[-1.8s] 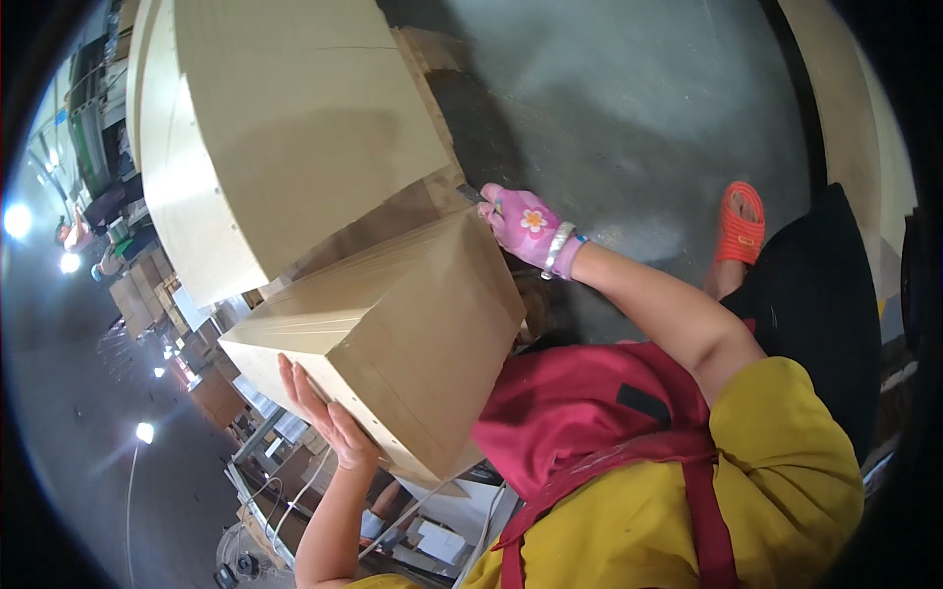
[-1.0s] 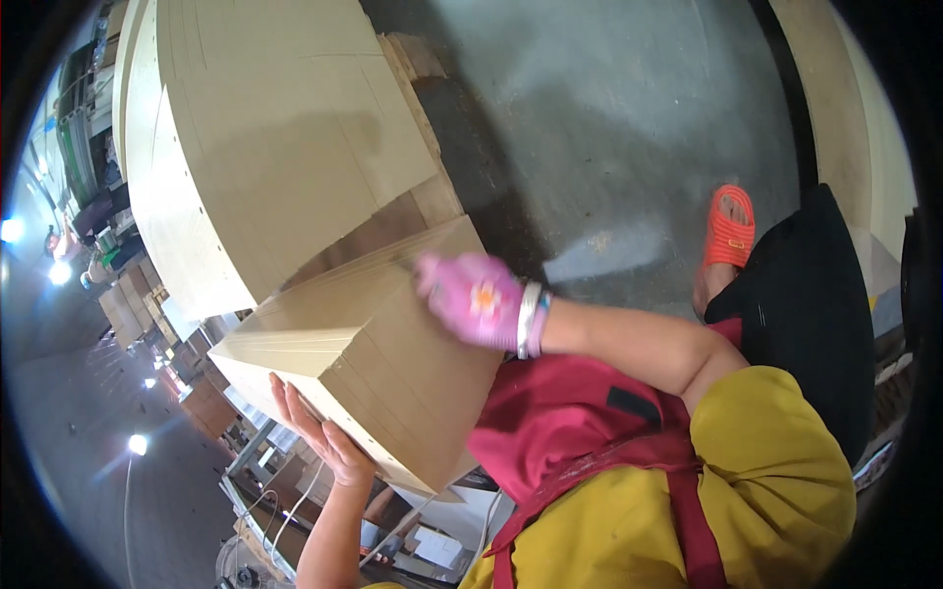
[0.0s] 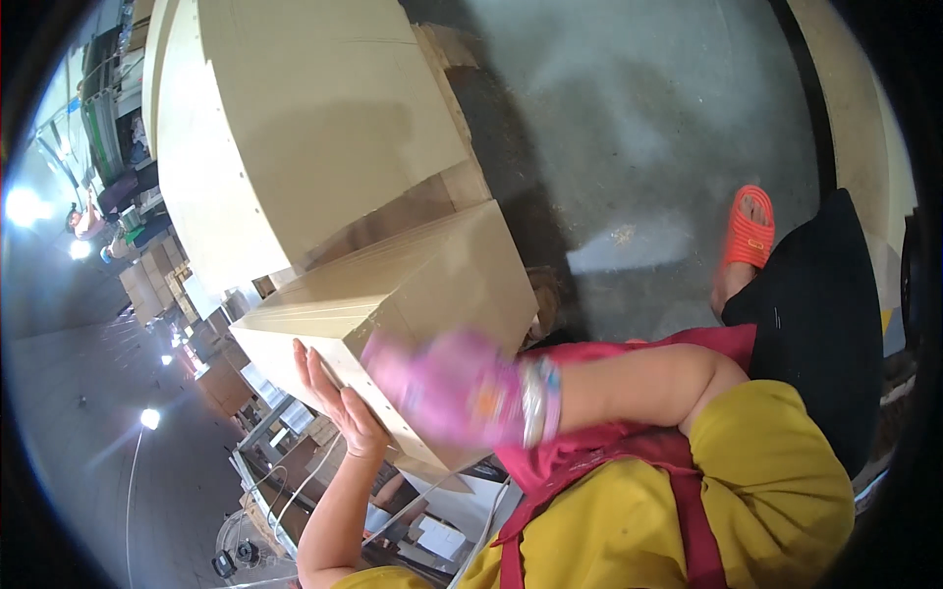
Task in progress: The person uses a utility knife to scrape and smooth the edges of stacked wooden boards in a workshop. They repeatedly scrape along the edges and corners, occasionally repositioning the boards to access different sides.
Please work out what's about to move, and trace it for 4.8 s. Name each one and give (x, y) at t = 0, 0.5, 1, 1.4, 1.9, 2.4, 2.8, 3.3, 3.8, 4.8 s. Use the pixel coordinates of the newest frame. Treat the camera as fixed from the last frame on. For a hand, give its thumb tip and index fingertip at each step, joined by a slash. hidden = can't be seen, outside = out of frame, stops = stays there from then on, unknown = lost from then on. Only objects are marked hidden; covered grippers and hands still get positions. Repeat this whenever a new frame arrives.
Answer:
utility knife blade: (419, 261) (380, 305) (394, 276) (381, 291) (437, 240) (481, 204) (495, 193) (500, 194) (500, 191) hidden
right hand: (399, 357)/(409, 343) (406, 327)/(413, 314) (426, 301)/(430, 293) (415, 308)/(425, 303) (463, 259)/(460, 255) (490, 223)/(498, 225) (509, 201)/(513, 206) (516, 203)/(518, 206) (513, 204)/(518, 208) (391, 410)/(393, 391)

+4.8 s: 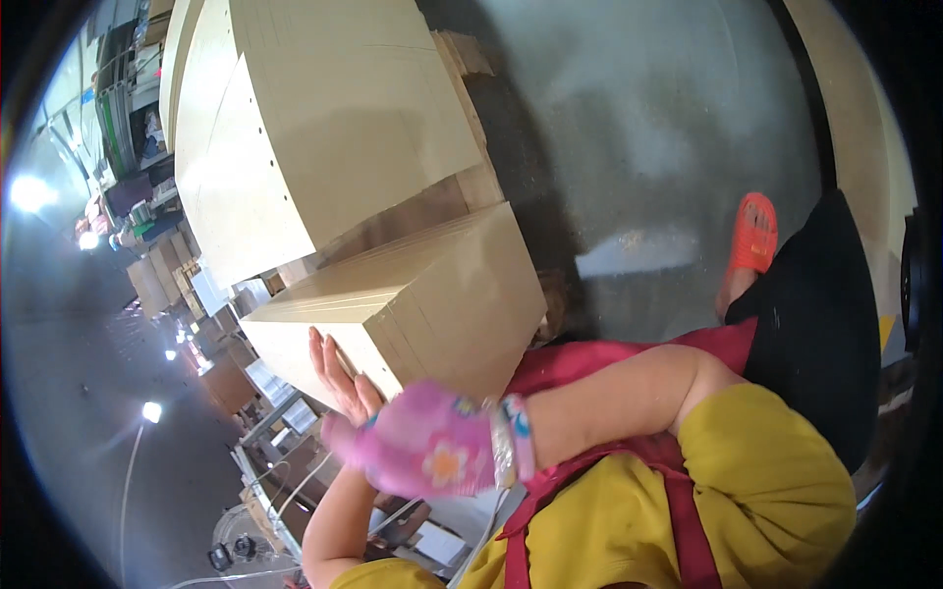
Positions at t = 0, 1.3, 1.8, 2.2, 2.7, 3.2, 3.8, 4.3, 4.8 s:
utility knife blade: hidden (524, 188) (516, 192) (477, 193) (316, 354) (519, 199) (503, 194) (502, 92) (497, 122)
left hand: (361, 374)/(326, 335) (361, 375)/(324, 333) (365, 381)/(326, 332) (366, 382)/(327, 334) (351, 384)/(324, 346) (359, 386)/(324, 340) (363, 372)/(332, 337) (470, 286)/(451, 265) (541, 219)/(528, 202)
right hand: (398, 397)/(400, 379) (533, 205)/(539, 217) (525, 214)/(530, 214) (494, 228)/(497, 231) (389, 389)/(387, 357) (531, 216)/(538, 221) (521, 197)/(539, 216) (531, 102)/(534, 146) (525, 138)/(533, 185)

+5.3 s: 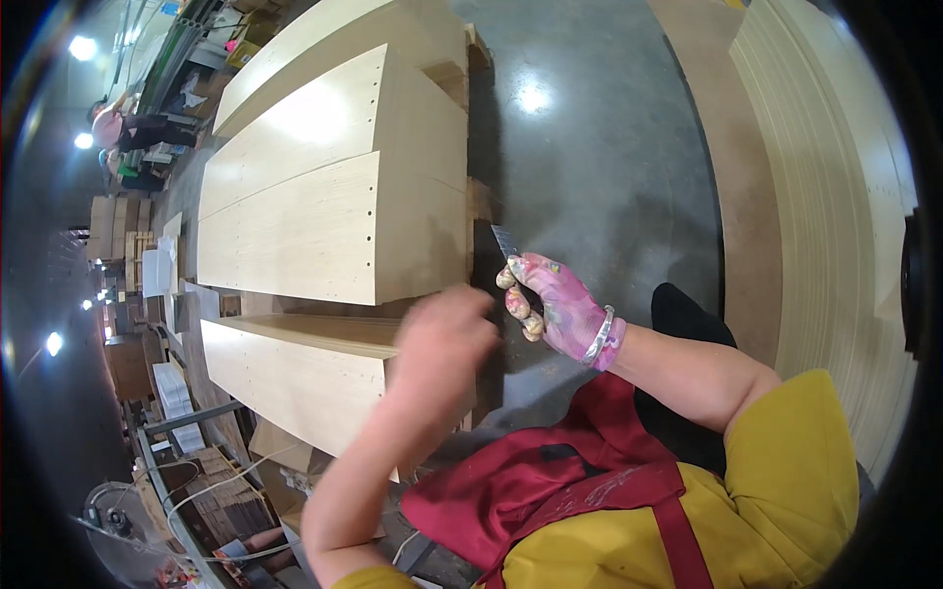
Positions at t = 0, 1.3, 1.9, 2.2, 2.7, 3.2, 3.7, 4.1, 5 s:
utility knife blade: (507, 246) (553, 454) (605, 416) (570, 337) (539, 190) (571, 104) (574, 90) (568, 32) hidden
left hand: (482, 341)/(480, 335) (344, 294)/(304, 220) (355, 298)/(316, 225) (355, 305)/(317, 232) (351, 310)/(314, 244) (351, 311)/(318, 240) (479, 163)/(494, 160) (527, 143)/(535, 137) (462, 181)/(456, 181)
right hand: (514, 258)/(510, 281) (551, 460)/(542, 462) (621, 443)/(597, 441) (568, 357)/(555, 374) (536, 197)/(533, 204) (568, 110)/(572, 113) (582, 93)/(589, 96) (576, 27)/(580, 23) (572, 20)/(580, 35)

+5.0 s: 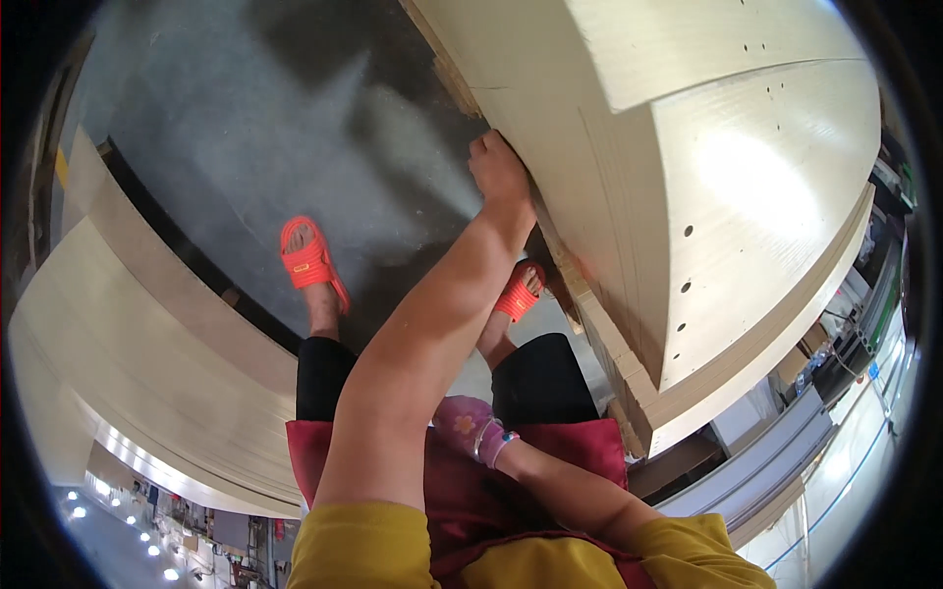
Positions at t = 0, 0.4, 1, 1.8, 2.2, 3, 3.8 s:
utility knife blade: hidden hidden (510, 301) (534, 227) (541, 236) (529, 284) (530, 271)
stack of pale drilled wooden boards: (678, 221) (678, 221) (678, 221) (645, 157) (639, 192) (644, 222) (654, 198)
left hand: (497, 133)/(513, 127) (492, 148)/(492, 136) (473, 103)/(464, 52) (447, 118)/(454, 78) (445, 123)/(452, 77) outside (412, 60)/(406, 41)
right hand: (436, 417)/(427, 397) (449, 411)/(446, 405) (494, 295)/(487, 300) (521, 218)/(516, 197) (528, 229)/(528, 205) (516, 269)/(513, 247) (513, 259)/(512, 241)

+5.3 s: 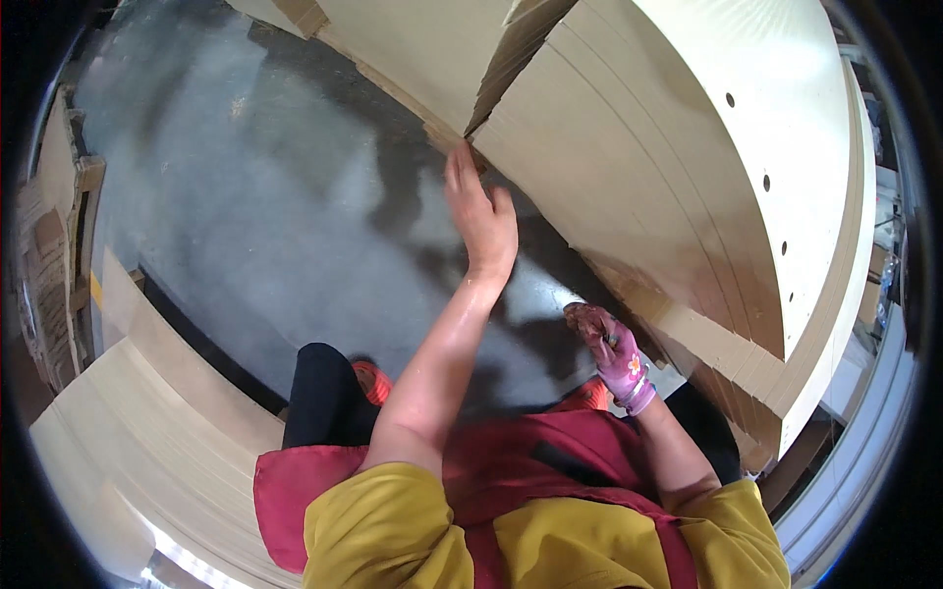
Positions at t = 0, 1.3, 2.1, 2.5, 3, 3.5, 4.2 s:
utility knife blade: (607, 339) (575, 283) (566, 278) (577, 296) (610, 307) (606, 294) (607, 291)
stack of pale drilled wooden boards: (678, 162) (683, 164) (676, 156) (691, 175) (697, 172) stops
left hand: (488, 186)/(468, 140) (457, 174)/(466, 151) (461, 166)/(464, 136) (470, 179)/(480, 149) (481, 175)/(471, 135) (483, 158)/(482, 139) (467, 151)/(469, 131)
right hand: (590, 333)/(579, 315) (557, 274)/(555, 245) (577, 241)/(555, 222) (582, 262)/(573, 241) (599, 288)/(610, 266) (603, 275)/(622, 258) (600, 281)/(611, 265)

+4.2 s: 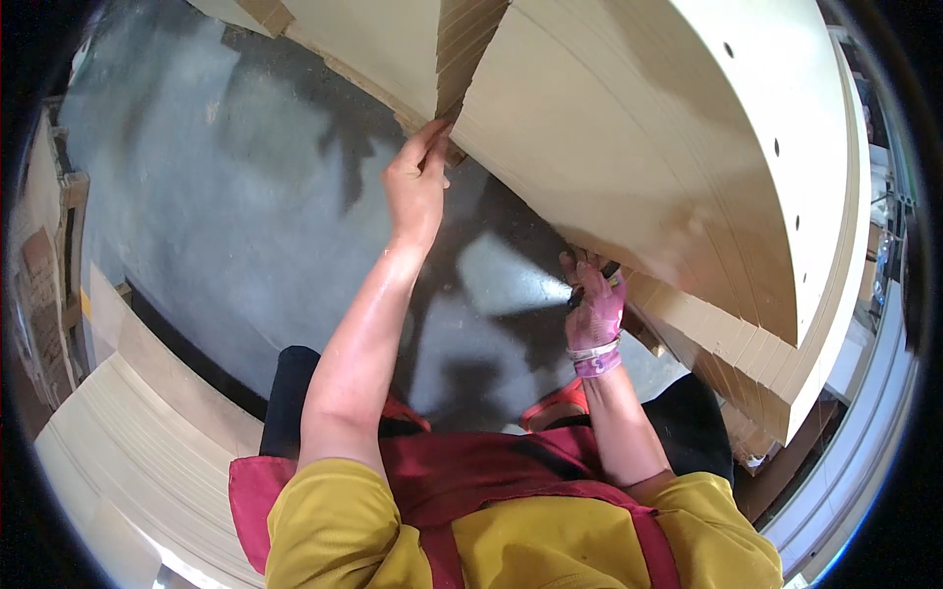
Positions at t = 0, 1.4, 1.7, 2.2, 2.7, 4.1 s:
utility knife blade: (597, 280) (613, 299) (616, 294) hidden hidden (547, 227)
stack of pale drilled wooden boards: (678, 147) (697, 172) (708, 169) (705, 136) stops
left hand: (441, 141)/(442, 121) (489, 184)/(481, 155) (484, 171)/(473, 164) (444, 161)/(458, 142) (575, 381)/(620, 397) (527, 262)/(530, 278)
right hand: (589, 270)/(600, 253) (600, 283)/(618, 266) (593, 289)/(605, 269) (564, 281)/(569, 273) (545, 262)/(536, 256) (555, 270)/(587, 213)

